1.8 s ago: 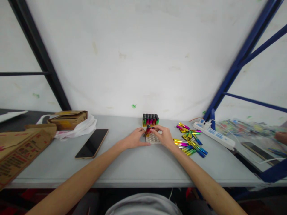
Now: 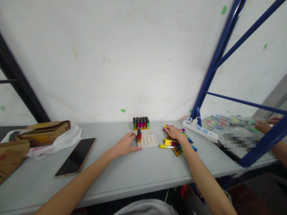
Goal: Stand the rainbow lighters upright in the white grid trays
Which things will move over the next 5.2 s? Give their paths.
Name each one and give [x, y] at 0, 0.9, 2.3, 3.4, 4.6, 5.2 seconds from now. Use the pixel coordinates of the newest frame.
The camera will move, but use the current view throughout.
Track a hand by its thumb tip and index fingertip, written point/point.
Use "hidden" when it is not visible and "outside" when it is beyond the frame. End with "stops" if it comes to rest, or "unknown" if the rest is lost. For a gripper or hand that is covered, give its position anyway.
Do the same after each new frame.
pink and gold lighter: hidden [159, 132] [154, 129] [153, 130] [141, 139] [141, 139]
right hand: [165, 128]/[166, 126] [161, 129]/[160, 130] [149, 126]/[152, 134] [148, 129]/[150, 134] [145, 133]/[149, 136] [158, 129]/[158, 128]

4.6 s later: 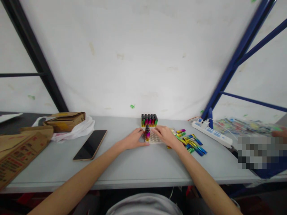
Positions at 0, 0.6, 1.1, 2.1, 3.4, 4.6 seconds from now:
magenta rainbow lighter: hidden [167, 127] [162, 126] [160, 129] [148, 137] [145, 137]
right hand: [153, 130]/[156, 133] [166, 127]/[165, 126] [161, 119]/[160, 128] [160, 124]/[161, 132] [148, 136]/[148, 136] [168, 126]/[167, 126]

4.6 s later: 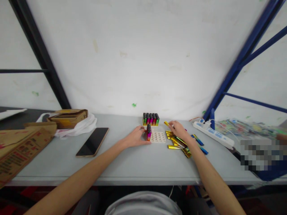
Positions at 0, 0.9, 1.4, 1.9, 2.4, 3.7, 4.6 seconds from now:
gold lighter: [168, 125] [161, 125] [161, 128] [161, 128] [157, 131] [152, 130] [152, 130]
gold lighter: hidden hidden hidden hidden hidden [170, 131] [162, 128]
right hand: [169, 126]/[168, 125] [158, 123]/[160, 130] [157, 127]/[161, 133] [157, 127]/[161, 133] [155, 125]/[157, 131] [172, 132]/[172, 131] [164, 119]/[161, 125]

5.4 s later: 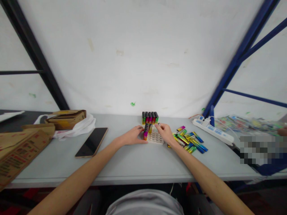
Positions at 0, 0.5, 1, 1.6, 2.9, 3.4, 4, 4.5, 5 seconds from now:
gold lighter: [159, 126] [160, 126] [154, 131] [150, 131] stops
gold rainbow lighter: hidden hidden hidden hidden [168, 121] [166, 120] [164, 123] [161, 124] [159, 126]
right hand: [156, 124]/[160, 131] [156, 124]/[159, 130] [153, 126]/[157, 132] [154, 128]/[157, 131] [166, 120]/[168, 123] [163, 118]/[163, 123] [160, 120]/[164, 129] [157, 122]/[161, 130] [157, 122]/[158, 128]

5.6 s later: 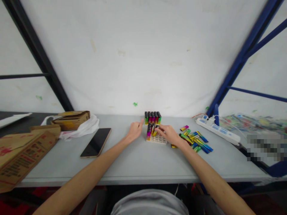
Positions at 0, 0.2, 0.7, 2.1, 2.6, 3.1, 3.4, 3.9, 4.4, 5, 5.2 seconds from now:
green and gold lighter: hidden hidden hidden hidden [166, 126] [165, 127] [162, 126] [156, 133] [153, 134] stops
magenta and gold lighter: [184, 128] [184, 128] [184, 128] [184, 128] [184, 128] [184, 128] [184, 128] [184, 128] [184, 128] [180, 122] [173, 119]
left hand: [143, 120]/[140, 131] [144, 120]/[140, 131] [144, 120]/[138, 129] [150, 143]/[151, 130] stops
right hand: [155, 129]/[158, 133] [154, 132]/[155, 134] [169, 124]/[172, 127] unknown

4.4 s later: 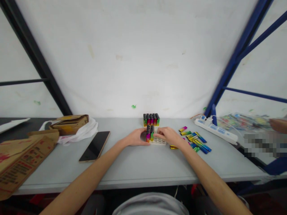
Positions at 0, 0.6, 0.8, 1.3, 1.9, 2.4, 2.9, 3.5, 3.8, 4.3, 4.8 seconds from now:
magenta and gold lighter: [183, 129] [178, 123] [171, 120] [166, 127] [163, 129] [162, 126] [155, 136] [152, 137] stops
shiny gold lighter: hidden [170, 136] [170, 136] [170, 136] [170, 136] [170, 136] [170, 136] [170, 136] [170, 136] [171, 126] [165, 125]
right hand: [155, 133]/[160, 135] [177, 124]/[177, 123] [168, 119]/[168, 121] [160, 124]/[165, 131] [158, 127]/[163, 134] [158, 125]/[160, 130] [154, 133]/[160, 138] [157, 132]/[162, 136] [171, 133]/[171, 132] [170, 127]/[170, 127] [164, 120]/[162, 126]

